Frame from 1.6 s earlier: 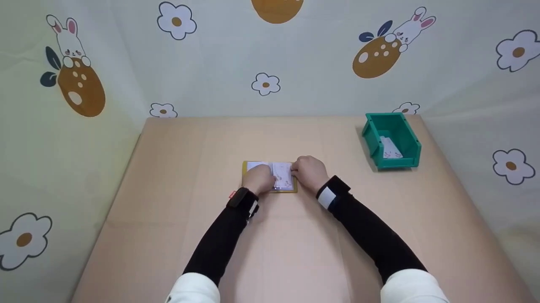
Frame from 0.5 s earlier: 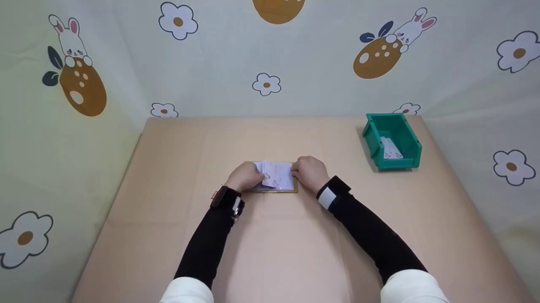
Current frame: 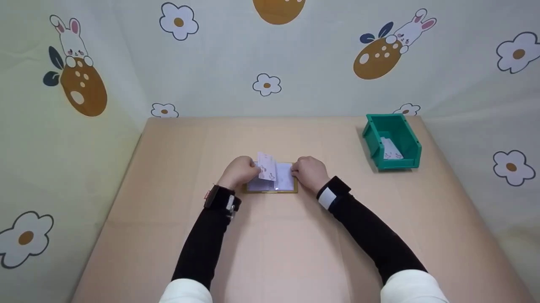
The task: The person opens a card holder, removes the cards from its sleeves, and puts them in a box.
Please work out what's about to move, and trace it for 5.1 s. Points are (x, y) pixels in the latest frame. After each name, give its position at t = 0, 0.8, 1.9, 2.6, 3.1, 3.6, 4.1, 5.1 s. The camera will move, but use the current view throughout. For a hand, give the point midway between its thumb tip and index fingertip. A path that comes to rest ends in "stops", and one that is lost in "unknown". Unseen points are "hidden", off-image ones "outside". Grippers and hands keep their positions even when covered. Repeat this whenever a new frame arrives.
white patterned card: (267, 167) (274, 151) (276, 153) (280, 154) (289, 149) (326, 138) (375, 130) (391, 149)
left hand: (252, 174) (256, 161) (262, 163) (265, 166) (257, 168) (244, 178) stops
right hand: (289, 176) (289, 176) (287, 161) (286, 161) (298, 155) (332, 142) (383, 133) (404, 135)

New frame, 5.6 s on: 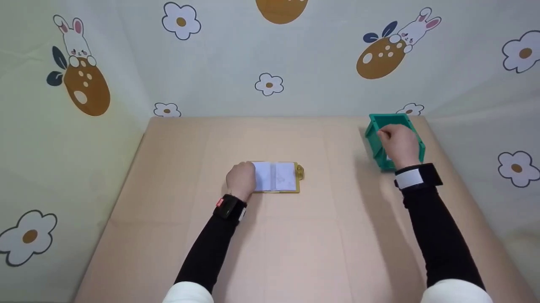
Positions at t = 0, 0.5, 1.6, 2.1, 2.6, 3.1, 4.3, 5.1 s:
left hand: (246, 176) (246, 176) (246, 176) (246, 177) (246, 177) (246, 177) (276, 183) (266, 184)
right hand: (375, 136) (315, 162) (292, 176) (293, 176) (289, 177) (281, 178) (280, 179) (285, 175)

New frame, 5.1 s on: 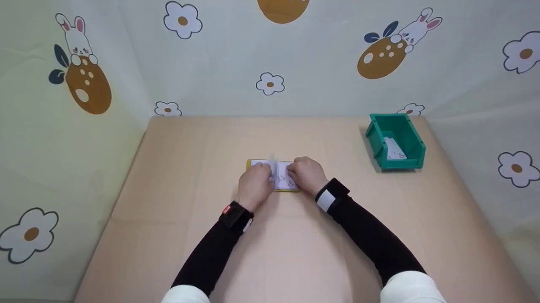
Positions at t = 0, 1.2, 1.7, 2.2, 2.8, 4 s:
left hand: (266, 183) (248, 186) (247, 182) (247, 182) (247, 182) (266, 177)

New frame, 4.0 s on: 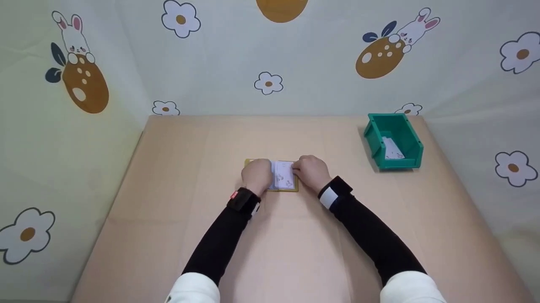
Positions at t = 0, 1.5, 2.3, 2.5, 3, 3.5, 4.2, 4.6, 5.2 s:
white patterned card: (284, 175) (284, 174) (282, 175) (280, 174) (269, 173) (268, 167) (273, 151) stops
left hand: (263, 176) (271, 180) (267, 179) (265, 180) (257, 177) (254, 171) (255, 158) stops
right hand: (289, 173) (289, 174) (290, 174) (289, 173) (290, 173) (290, 174) (290, 174) (290, 174) (294, 156)

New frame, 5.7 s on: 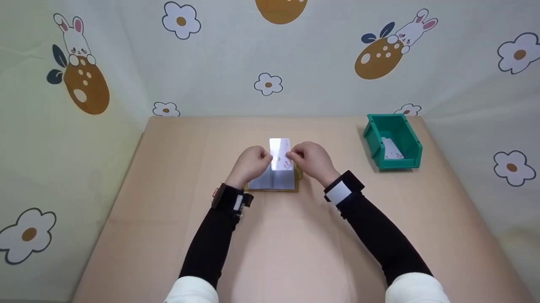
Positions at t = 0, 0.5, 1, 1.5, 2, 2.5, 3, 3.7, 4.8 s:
white patterned card: (281, 154) (283, 154) (321, 140) (365, 132) (403, 131) (391, 149) hidden hidden hidden
left hand: (265, 161) (267, 163) (247, 171) stops
right hand: (286, 159) (290, 159) (328, 143) (373, 134) (411, 134) (406, 135) (348, 141) (292, 177) (286, 180)

